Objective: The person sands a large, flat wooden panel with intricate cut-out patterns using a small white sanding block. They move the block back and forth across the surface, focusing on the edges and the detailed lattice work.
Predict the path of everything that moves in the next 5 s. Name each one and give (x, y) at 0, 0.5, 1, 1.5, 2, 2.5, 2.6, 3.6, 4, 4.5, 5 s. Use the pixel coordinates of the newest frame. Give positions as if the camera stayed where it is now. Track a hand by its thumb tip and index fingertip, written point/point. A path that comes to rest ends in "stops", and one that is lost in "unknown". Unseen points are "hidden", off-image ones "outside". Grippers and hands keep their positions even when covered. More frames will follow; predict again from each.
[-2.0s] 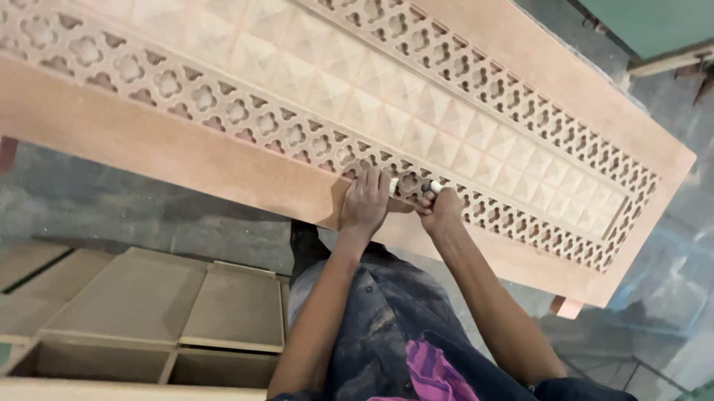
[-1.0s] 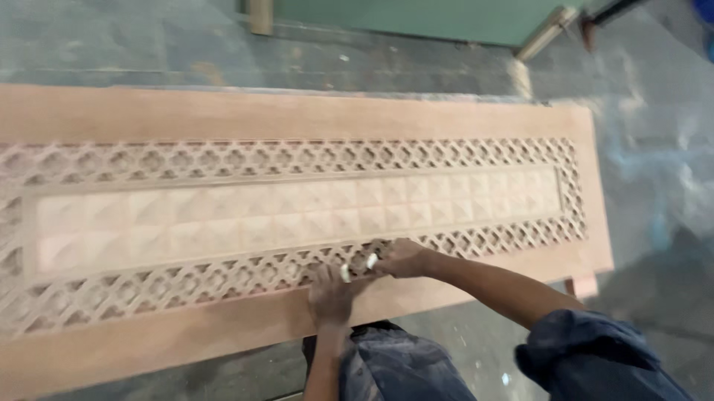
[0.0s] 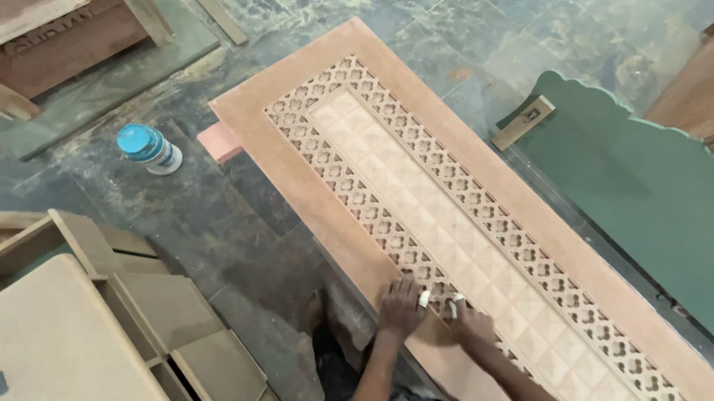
small folded piece of sandpaper: (454, 303) (455, 296) (455, 305) (450, 291) (447, 299) (446, 302) (449, 290) (452, 306) (476, 339) (459, 357) (475, 328)
left hand: (424, 292)/(415, 284) (432, 298)/(423, 279) (436, 296)/(424, 277) (436, 294)/(425, 272) (432, 293)/(422, 279) (433, 294)/(424, 279) (433, 293)/(424, 281) (436, 288)/(435, 278) (429, 310)/(446, 300) (440, 321)/(452, 304) (442, 299)/(452, 289)
right hand: (454, 313)/(457, 299) (453, 307)/(457, 299) (452, 309)/(457, 298) (445, 315)/(452, 306) (451, 309)/(450, 300) (452, 309)/(453, 298) (446, 308)/(450, 297) (452, 305)/(457, 296) (474, 346)/(471, 334) (456, 358)/(456, 352) (472, 338)/(474, 331)

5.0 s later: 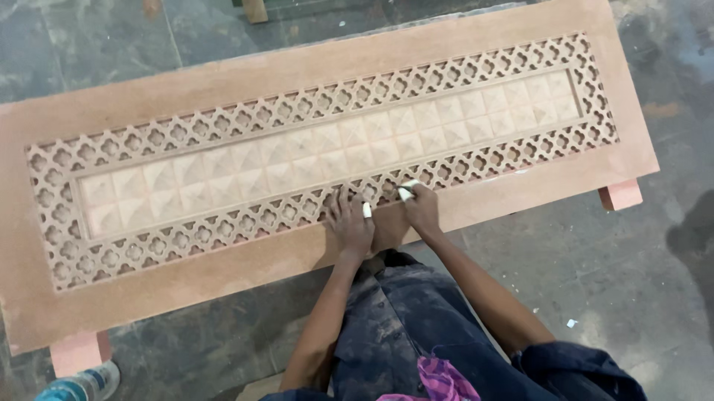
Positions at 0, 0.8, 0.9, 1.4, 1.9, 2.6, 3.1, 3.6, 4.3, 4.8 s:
small folded piece of sandpaper: (403, 187) (397, 195) (394, 199) (397, 195) (391, 196) (400, 198) (401, 194) (398, 184) (395, 190) (398, 192)
right hand: (410, 196)/(405, 190) (399, 200)/(397, 203) (402, 206)/(394, 200) (404, 196)/(398, 196) (401, 199)/(397, 201) (410, 202)/(401, 188) (405, 205)/(405, 191) (414, 180)/(406, 180) (403, 197)/(394, 186) (406, 208)/(396, 199)

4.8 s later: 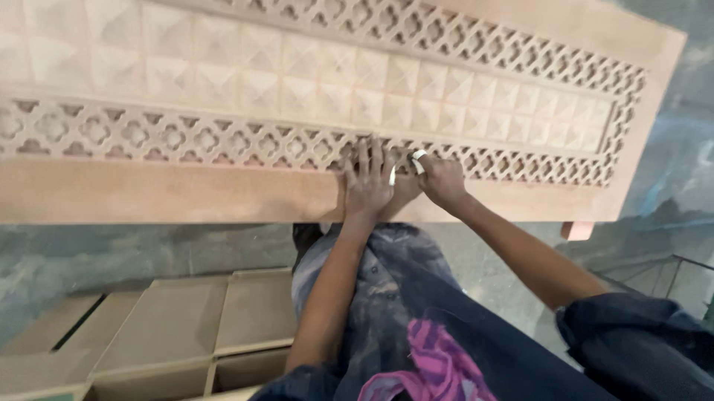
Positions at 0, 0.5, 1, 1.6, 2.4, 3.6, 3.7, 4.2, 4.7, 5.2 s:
small folded piece of sandpaper: (414, 158) (411, 159) (390, 153) (394, 152) (396, 152) (375, 147) (368, 146) (367, 143) (371, 144) (381, 150)
left hand: (387, 171)/(383, 148) (384, 177)/(382, 150) (375, 163)/(371, 137) (380, 163)/(371, 140) (386, 159)/(374, 138) (357, 167)/(352, 147) (345, 171)/(334, 149) (346, 173)/(339, 147) stops
right hand: (416, 180)/(409, 166) (406, 177)/(400, 165) (404, 158)/(398, 150) (410, 172)/(405, 163) (402, 157)/(396, 161) (388, 157)/(382, 142) (384, 159)/(375, 148) (380, 159)/(371, 148) (385, 155)/(375, 145) (386, 156)/(391, 157)

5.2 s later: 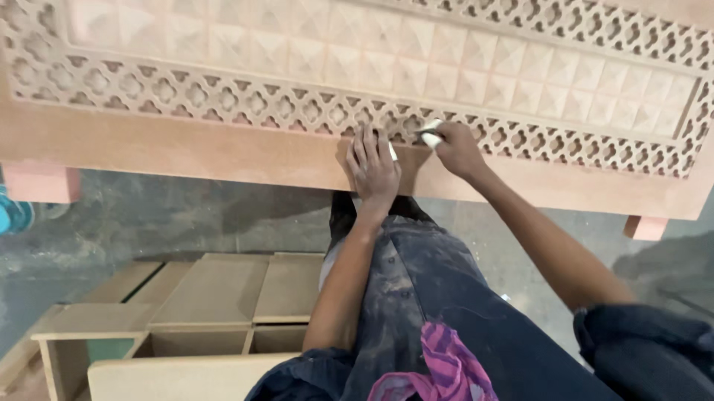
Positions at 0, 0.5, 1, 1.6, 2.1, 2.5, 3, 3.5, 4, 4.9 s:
small folded piece of sandpaper: (422, 131) (471, 182) (494, 159) (443, 127) (445, 144) (440, 140) (446, 140) (436, 146) (439, 132) (451, 120)
left hand: (389, 151)/(382, 126) (399, 166)/(407, 131) (430, 158)/(424, 129) (427, 150)/(425, 129) (420, 161)/(426, 142) (421, 170)/(425, 139) (419, 163)/(425, 135) (422, 157)/(423, 137) (424, 163)/(430, 128) (445, 122)/(449, 118)
right hand: (427, 138)/(432, 140) (476, 194)/(471, 197) (501, 166)/(497, 163) (447, 146)/(448, 135) (453, 146)/(449, 147) (452, 145)/(445, 143) (447, 147)/(444, 148) (440, 161)/(440, 150) (453, 150)/(444, 145) (465, 124)/(454, 117)

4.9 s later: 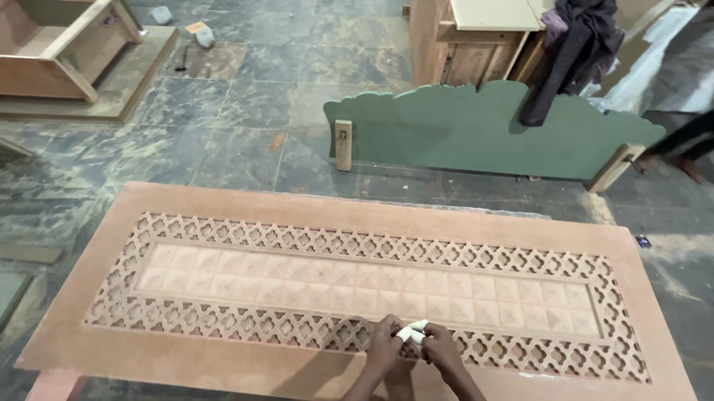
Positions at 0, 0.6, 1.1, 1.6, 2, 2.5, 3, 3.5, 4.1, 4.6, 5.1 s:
small folded piece of sandpaper: (408, 331) (411, 324) (413, 339) (417, 342) (376, 354) (379, 348) (382, 343) hidden hidden hidden hidden
left hand: (402, 332)/(404, 329) (408, 335)/(406, 326) (408, 349)/(408, 345) (419, 352)/(420, 350) (382, 352)/(382, 345) (377, 342)/(381, 329) (383, 346)/(378, 334) (381, 352)/(382, 344) (384, 354)/(384, 350) (384, 357)/(387, 347) (387, 360)/(383, 355)
right hand: (421, 334)/(414, 330) (418, 328)/(414, 331) (424, 340)/(417, 340) (430, 343)/(418, 342) (438, 326)/(437, 322) (426, 332)/(429, 320) (427, 338)/(431, 322) (429, 339)/(434, 324) (428, 350)/(441, 327) (423, 355)/(438, 328) (418, 356)/(432, 330)

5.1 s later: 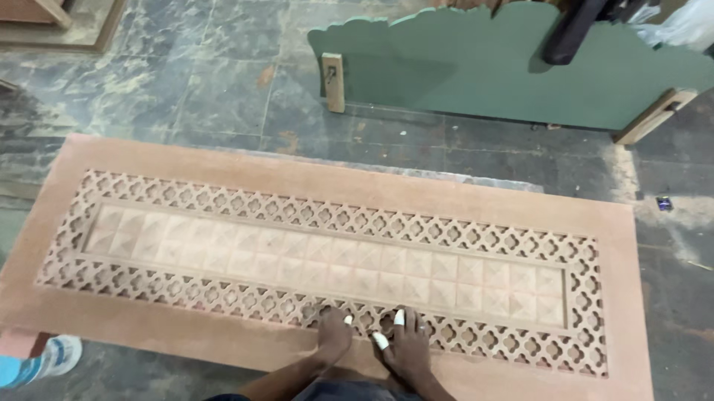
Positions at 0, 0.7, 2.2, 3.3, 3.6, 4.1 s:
left hand: (349, 329)/(346, 323) (343, 320)/(344, 318) (341, 311)/(339, 312) (342, 322)/(348, 312) (352, 316)/(354, 315) (345, 345)/(348, 334)
right hand: (376, 335)/(397, 311) (370, 334)/(395, 312) (367, 324)/(390, 302) (375, 329)/(397, 306) (373, 332)/(396, 309) (372, 339)/(370, 324)

